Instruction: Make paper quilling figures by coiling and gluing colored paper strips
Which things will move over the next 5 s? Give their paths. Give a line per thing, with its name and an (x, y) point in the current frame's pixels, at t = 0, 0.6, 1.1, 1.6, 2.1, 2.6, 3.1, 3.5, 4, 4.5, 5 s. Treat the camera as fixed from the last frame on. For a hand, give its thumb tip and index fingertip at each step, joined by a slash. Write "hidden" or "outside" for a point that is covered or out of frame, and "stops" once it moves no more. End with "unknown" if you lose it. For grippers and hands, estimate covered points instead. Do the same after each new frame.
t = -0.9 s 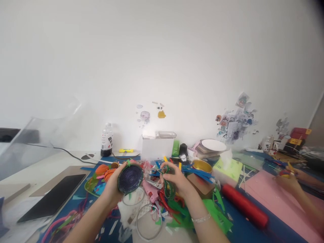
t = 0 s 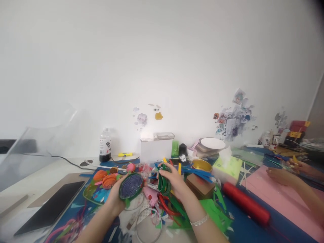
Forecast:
dark blue quilled paper disc with green rim: (131, 186) (122, 194) (133, 192) (126, 189) (137, 186) (130, 190) stops
loose coil of green paper strip: (164, 181) (164, 183) (181, 179) (178, 174) (169, 178) (154, 176) (136, 166) (134, 170) (126, 166) (132, 162) (148, 174)
left hand: (133, 175)/(138, 175) (128, 176)/(134, 180) (135, 176)/(140, 176) (130, 174)/(136, 173) (132, 175)/(137, 171) (151, 189)/(152, 175) (136, 169)/(131, 164) (130, 168)/(128, 164) (123, 164)/(120, 162) (130, 166)/(125, 160) (145, 176)/(147, 173)
right hand: (159, 170)/(160, 165) (160, 172)/(158, 168) (177, 165)/(167, 165) (178, 160)/(173, 160) (168, 163)/(165, 163) (156, 170)/(156, 161) (140, 200)/(140, 178) (154, 177)/(150, 179) (161, 179)/(158, 174) (162, 207)/(162, 205) (154, 173)/(154, 171)

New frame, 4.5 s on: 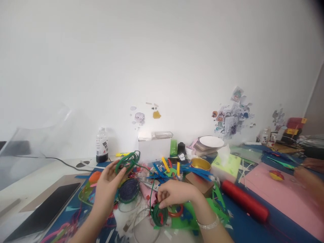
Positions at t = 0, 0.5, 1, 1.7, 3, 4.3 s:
loose coil of green paper strip: (129, 163) (146, 174) (143, 179) (146, 180) (134, 180) (108, 175)
left hand: (126, 166)/(121, 160) (143, 176)/(144, 173) (147, 180)/(145, 173) (143, 181)/(146, 171) (138, 175)/(140, 172) (103, 168)/(106, 165)
right hand: (160, 208)/(160, 206) (151, 173)/(152, 171) (154, 171)/(158, 160) (150, 177)/(151, 178) (158, 168)/(157, 168) (152, 186)/(150, 183)

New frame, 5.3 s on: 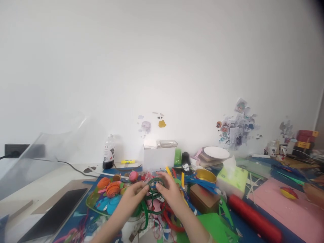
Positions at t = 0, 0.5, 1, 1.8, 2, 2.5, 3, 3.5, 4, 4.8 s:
loose coil of green paper strip: (153, 189) (153, 189) (148, 191) (153, 193) (161, 199) (151, 206) (160, 202) (160, 201) stops
left hand: (151, 185)/(150, 193) (153, 186)/(151, 192) (141, 178)/(141, 185) (146, 179)/(147, 186) (137, 176)/(142, 183) (124, 174)/(131, 175) (69, 209)/(73, 207) (69, 209)/(73, 206) (66, 207)/(70, 207) (78, 204)/(73, 207)
right hand: (157, 185)/(157, 176) (152, 191)/(155, 190) (161, 181)/(160, 184) (160, 182)/(159, 177) (161, 185)/(157, 183) (156, 195)/(149, 194) (160, 188)/(157, 187) (162, 187)/(158, 185) stops

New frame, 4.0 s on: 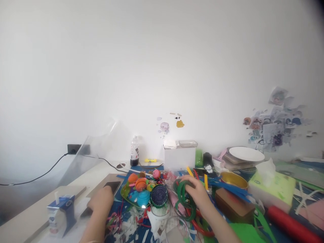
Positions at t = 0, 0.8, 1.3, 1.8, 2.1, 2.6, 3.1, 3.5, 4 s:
loose coil of green paper strip: (186, 199) (186, 199) (187, 199) (186, 199) (184, 199) (182, 199) (183, 194) (176, 180) (179, 188)
left hand: (108, 194)/(110, 194) (116, 192)/(113, 195) unknown
right hand: (185, 186)/(180, 184) (186, 185)/(181, 184) (187, 185)/(183, 183) (186, 186)/(181, 184) (185, 187)/(180, 185) (183, 187)/(178, 186) (187, 183)/(182, 179) (199, 178)/(196, 172) (190, 178)/(187, 171)

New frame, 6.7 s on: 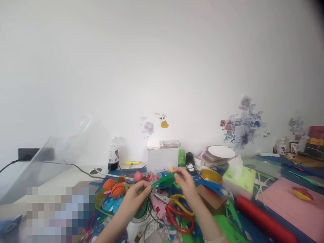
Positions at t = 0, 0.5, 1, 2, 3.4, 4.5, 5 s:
loose coil of green paper strip: (156, 189) (149, 199) (145, 200) (150, 203) (175, 187) (157, 198) (161, 178)
left hand: (153, 184)/(150, 193) (151, 182)/(150, 190) (142, 176)/(144, 185) (151, 181)/(151, 186) (156, 217)/(156, 214) (157, 188)/(152, 201) (147, 182)/(142, 196)
right hand: (177, 173)/(174, 172) (163, 186)/(160, 181) (163, 185)/(159, 187) (166, 197)/(159, 197) (187, 169)/(185, 171) (162, 192)/(159, 190) (191, 164)/(185, 168)

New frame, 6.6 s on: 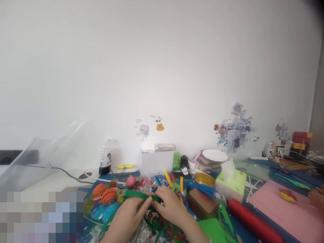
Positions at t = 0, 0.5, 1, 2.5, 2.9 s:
loose coil of green paper strip: (146, 202) (149, 180) (131, 192) (146, 207) (147, 205)
left hand: (152, 198)/(143, 215) (127, 178)/(128, 194) (117, 175)/(126, 192) (148, 191)/(150, 193) (145, 188)/(146, 188)
right hand: (152, 202)/(157, 205) (191, 170)/(188, 173) (191, 169)/(189, 168) (158, 200)/(148, 181) (154, 194)/(151, 180)

